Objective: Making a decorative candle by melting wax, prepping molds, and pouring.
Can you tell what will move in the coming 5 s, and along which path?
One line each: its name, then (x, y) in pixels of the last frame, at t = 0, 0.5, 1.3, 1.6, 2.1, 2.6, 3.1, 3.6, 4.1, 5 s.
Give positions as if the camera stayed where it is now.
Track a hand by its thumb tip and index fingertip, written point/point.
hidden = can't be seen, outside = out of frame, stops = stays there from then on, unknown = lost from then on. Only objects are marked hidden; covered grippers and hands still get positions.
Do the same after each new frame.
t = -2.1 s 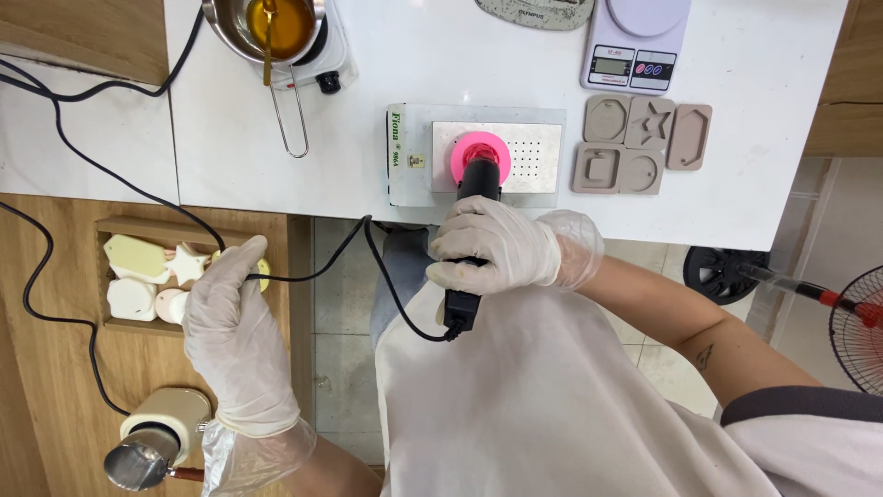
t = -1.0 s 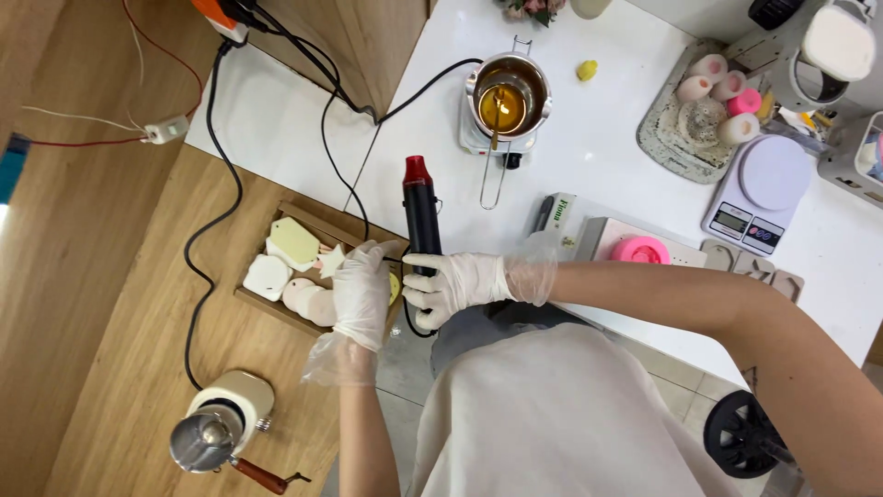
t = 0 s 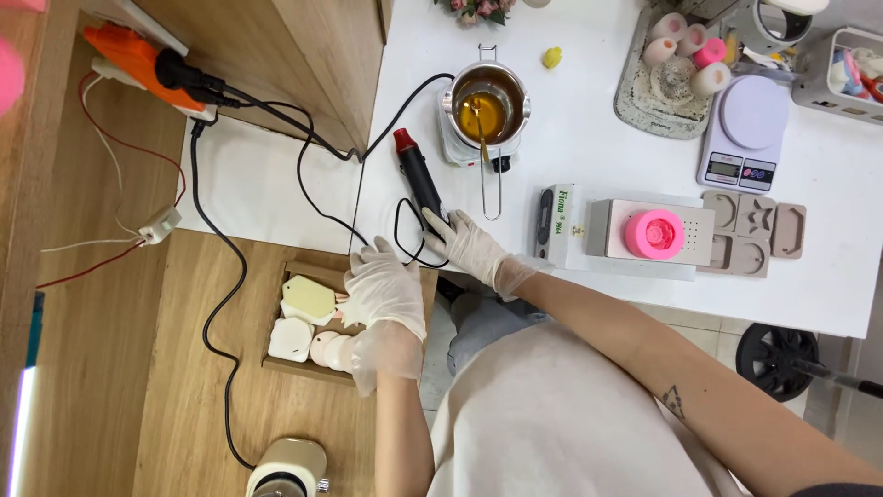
black heat gun with red nozzle: (419, 182) (424, 214) stops
steel melting pot with wire handle: (487, 105) (499, 114) (522, 170) (561, 227) (596, 262) (612, 259) (609, 259) (601, 253) stops
gold spoon: (480, 134) (480, 134) (523, 199) (557, 236) (601, 233) (604, 216) (606, 210) (618, 206) (622, 206) (626, 205)
left hand: (418, 259)/(378, 237) (516, 183)/(514, 187) (536, 251)/(546, 273) (582, 301)/(595, 338) (626, 337)/(642, 368) (650, 340)/(661, 367) (656, 341)/(664, 364) (653, 336)/(640, 345) stops
right hand: (450, 245)/(427, 234) (521, 292)/(497, 270) (612, 262)/(563, 236) (621, 285)/(594, 285) (677, 256)/(666, 248) (698, 228)/(681, 223) (718, 224)/(694, 223) (745, 216)/(722, 215) (756, 215)/(731, 213) (762, 213)/(737, 211)

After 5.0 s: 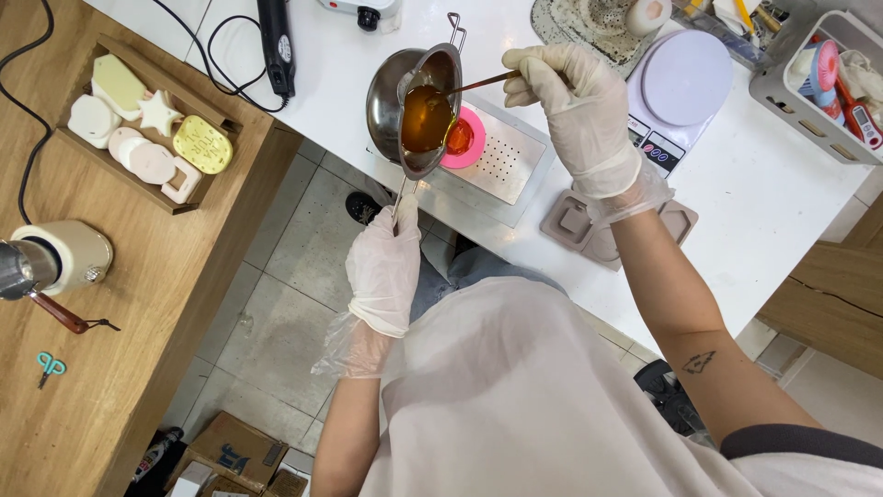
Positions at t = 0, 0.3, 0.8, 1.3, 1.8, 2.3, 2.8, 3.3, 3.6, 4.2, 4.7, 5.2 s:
steel melting pot with wire handle: (415, 109) (419, 111) (420, 107) (420, 107) (424, 107) (428, 107) (430, 108) (432, 107) (432, 107) (435, 106) (419, 103) (409, 103)
right hand: (532, 63)/(515, 61) (534, 63)/(517, 61) (533, 64)/(517, 63) (532, 64)/(517, 64) (534, 64)/(520, 65) (536, 65)/(522, 66) (534, 67)/(521, 69) (535, 68)/(520, 68) (537, 67)/(525, 67) (537, 66)/(525, 67) (541, 65)/(525, 65) (548, 55)/(532, 59)

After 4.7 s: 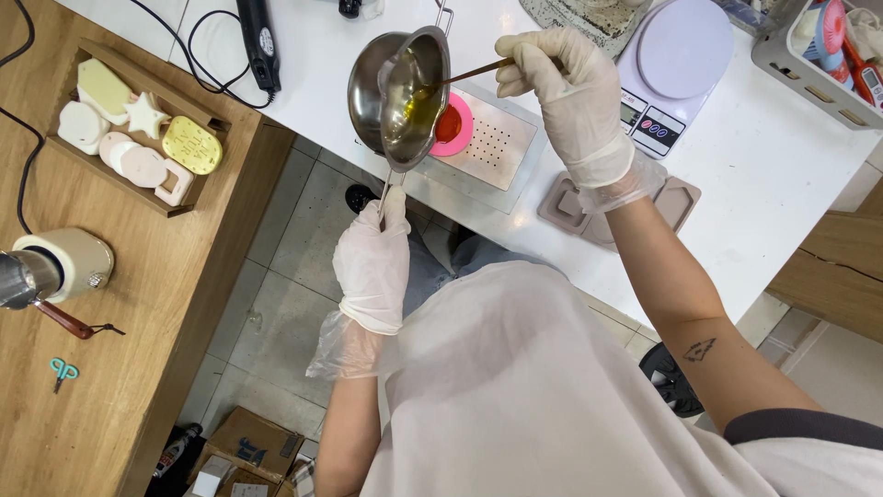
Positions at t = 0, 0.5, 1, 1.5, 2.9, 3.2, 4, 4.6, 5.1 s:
steel melting pot with wire handle: (400, 97) (390, 96) (385, 92) outside outside outside outside stops
gold spoon: (470, 73) (468, 73) (437, 54) (406, 16) outside stops
left hand: (399, 196)/(398, 219) (396, 192)/(406, 230) (390, 180)/(397, 220) (342, 95)/(345, 135) (338, 9)/(347, 48) (342, 11)/(354, 44) (254, 1)/outside (295, 108)/(285, 99) (309, 214)/(312, 213)
right hand: (525, 49)/(509, 50) (532, 38)/(516, 43) outside/(484, 10) outside (594, 179)/(621, 171) (580, 186)/(602, 176) (580, 183)/(584, 171) (564, 151)/(568, 134) outside

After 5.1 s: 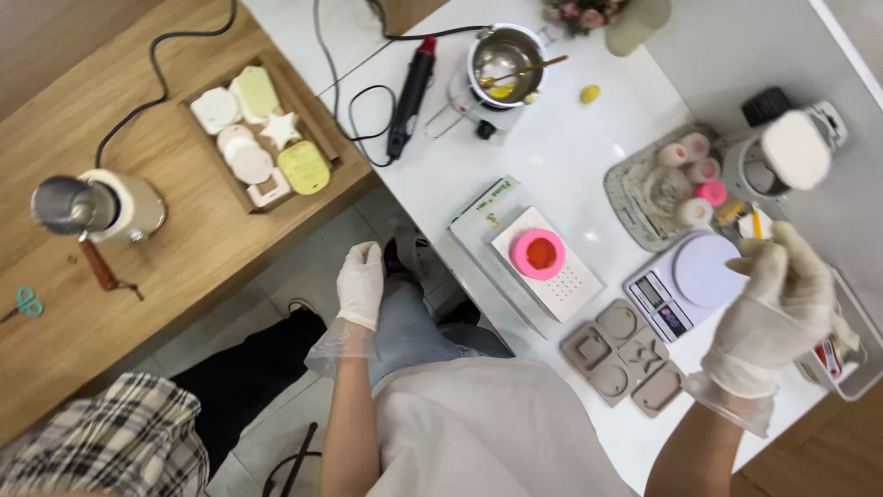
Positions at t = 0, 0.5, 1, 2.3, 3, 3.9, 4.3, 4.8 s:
pale pink square wax frame: (269, 188) (269, 188) (268, 210) (300, 204) (402, 204) (507, 163) (505, 155) (481, 131)
left hand: (376, 248)/(374, 247) (267, 202)/(254, 197) (259, 221)/(270, 229) (297, 197)/(319, 191) (399, 199)/(411, 183) (511, 159)/(511, 187) (517, 158)/(513, 195) (490, 140)/(482, 172)
right hand: (769, 253)/(772, 236) (679, 215)/(673, 184) (561, 191)/(544, 156) (393, 177)/(389, 149) (429, 207)/(426, 222) (528, 183)/(515, 211) (523, 180)/(517, 210) (496, 162)/(501, 196)

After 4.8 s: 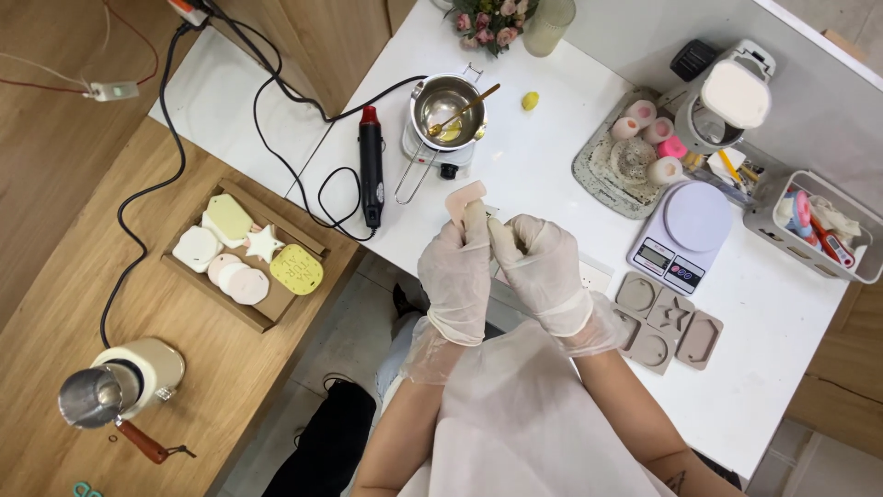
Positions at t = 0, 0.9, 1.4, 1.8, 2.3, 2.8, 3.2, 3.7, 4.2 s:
pale pink square wax frame: (468, 204) (389, 177) (358, 180) (359, 127) (432, 188) (540, 261) (558, 278) (581, 320) hidden
left hand: (479, 209)/(479, 236) (394, 175)/(411, 188) (365, 178)/(378, 208) (363, 123)/(380, 147) (437, 193)/(440, 220) (559, 264)/(545, 293) (563, 266)/(563, 286) (588, 297)/(594, 322) (638, 334)/(625, 366)
right hand: (492, 227)/(507, 255) (448, 115)/(465, 119) (470, 112)/(478, 102) (561, 144)/(569, 136) (645, 204)/(633, 202) (552, 257)/(550, 272) (579, 252)/(563, 277) (592, 308)/(580, 327) (620, 350)/(617, 371)

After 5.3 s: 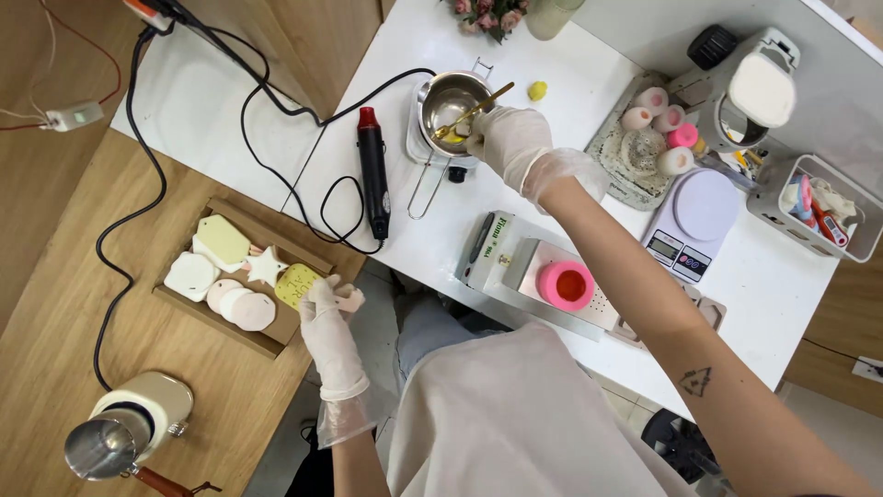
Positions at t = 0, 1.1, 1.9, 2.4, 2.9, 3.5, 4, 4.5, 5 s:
pale pink square wax frame: (348, 298) (266, 313) (266, 313) (268, 323) (270, 339) (242, 338) stops
small pale pink wax fragment: (465, 128) (436, 143) stops
left hand: (317, 283)/(336, 283) (278, 327)/(277, 331) (273, 312)/(290, 305) (272, 314)/(299, 312) (295, 317)/(301, 311) (304, 315)/(308, 312) (302, 312)/(310, 304) (296, 311)/(300, 294) (291, 322)/(294, 310)
right hand: (471, 141)/(483, 137) (577, 174)/(583, 164) (577, 186)/(584, 175) (543, 195)/(549, 185) (489, 203)/(495, 191) (486, 207)/(493, 197) (491, 212)/(498, 203) (502, 214)/(508, 203) (527, 214)/(531, 203)

